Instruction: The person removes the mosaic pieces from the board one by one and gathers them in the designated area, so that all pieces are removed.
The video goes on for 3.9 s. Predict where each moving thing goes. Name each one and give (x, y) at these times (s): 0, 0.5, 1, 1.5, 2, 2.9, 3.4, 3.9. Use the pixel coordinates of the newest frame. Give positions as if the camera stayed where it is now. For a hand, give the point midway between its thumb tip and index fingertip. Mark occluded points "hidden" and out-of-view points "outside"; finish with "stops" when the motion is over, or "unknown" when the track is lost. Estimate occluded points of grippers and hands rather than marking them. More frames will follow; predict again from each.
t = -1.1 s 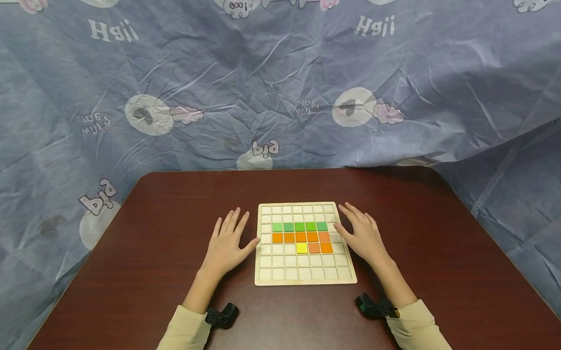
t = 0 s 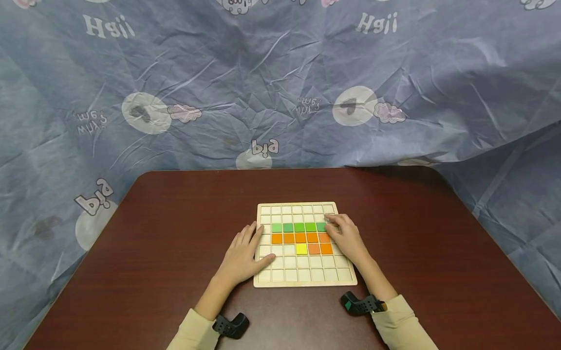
mint green square tile: (322, 227) (322, 227) (322, 227) (323, 227) (338, 222) (351, 226) stops
right hand: (331, 221) (330, 225) (330, 227) (331, 227) (345, 220) (358, 222) stops

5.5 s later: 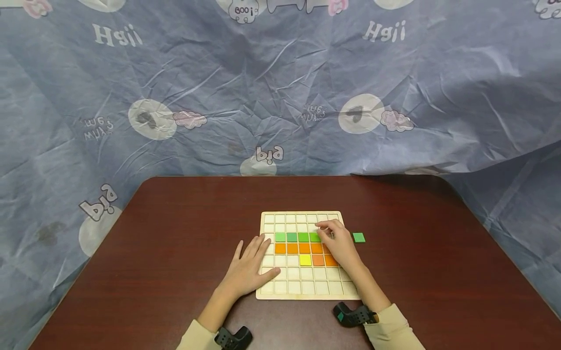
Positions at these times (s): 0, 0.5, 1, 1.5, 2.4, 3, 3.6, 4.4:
lime green square tile: (315, 237) (315, 237) (315, 237) (315, 236) (323, 235) (363, 227) (372, 234) (370, 236)
right hand: (322, 229) (320, 235) (319, 236) (319, 236) (327, 231) (365, 224) (374, 230) (374, 232)

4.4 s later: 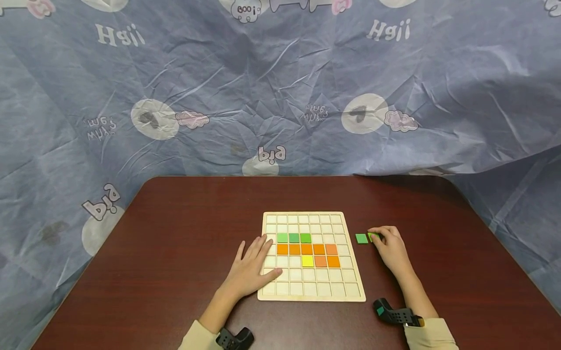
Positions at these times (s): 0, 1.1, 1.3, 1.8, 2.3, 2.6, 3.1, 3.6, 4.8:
lime green square tile: (305, 238) (305, 238) (305, 238) (305, 238) (305, 238) (305, 238) (305, 238) (306, 237) (331, 234)
right hand: (377, 233) (379, 229) (379, 229) (349, 234) (316, 232) (312, 235) (310, 237) (312, 237) (338, 231)

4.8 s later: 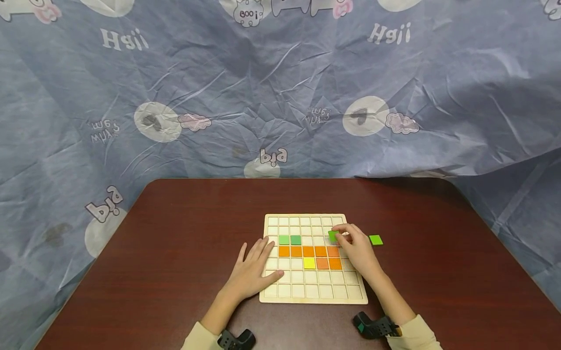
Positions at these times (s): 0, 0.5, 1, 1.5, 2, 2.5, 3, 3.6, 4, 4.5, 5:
lime green square tile: (333, 236) (376, 231) (393, 236) stops
right hand: (340, 233) (383, 228) (396, 233) (396, 234) (396, 234) (397, 234) (399, 231) (363, 230) (325, 234) (302, 237) (301, 238)

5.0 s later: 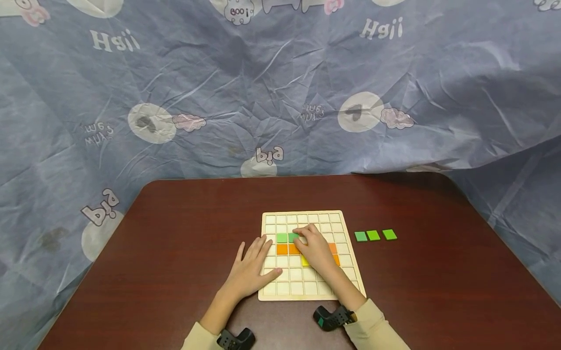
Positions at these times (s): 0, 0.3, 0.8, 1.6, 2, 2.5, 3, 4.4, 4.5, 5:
mint green square tile: (293, 237) (293, 237) (293, 237) (294, 237) (295, 237) (293, 237) (305, 236) (404, 230) stops
right hand: (298, 236) (298, 237) (299, 237) (298, 238) (298, 240) (297, 236) (310, 234) (410, 225) stops

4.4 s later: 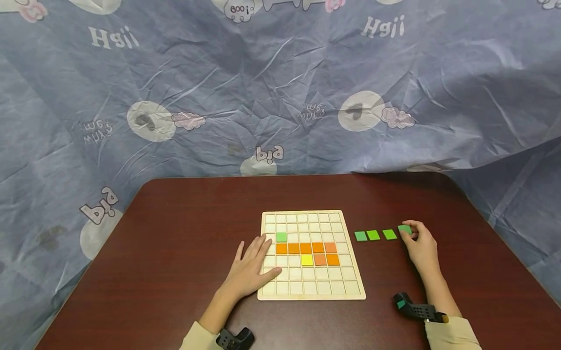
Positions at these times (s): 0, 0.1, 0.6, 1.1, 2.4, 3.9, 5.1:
right hand: (410, 225) (410, 226) (410, 228) (410, 228) (414, 224) (338, 227) (289, 236)

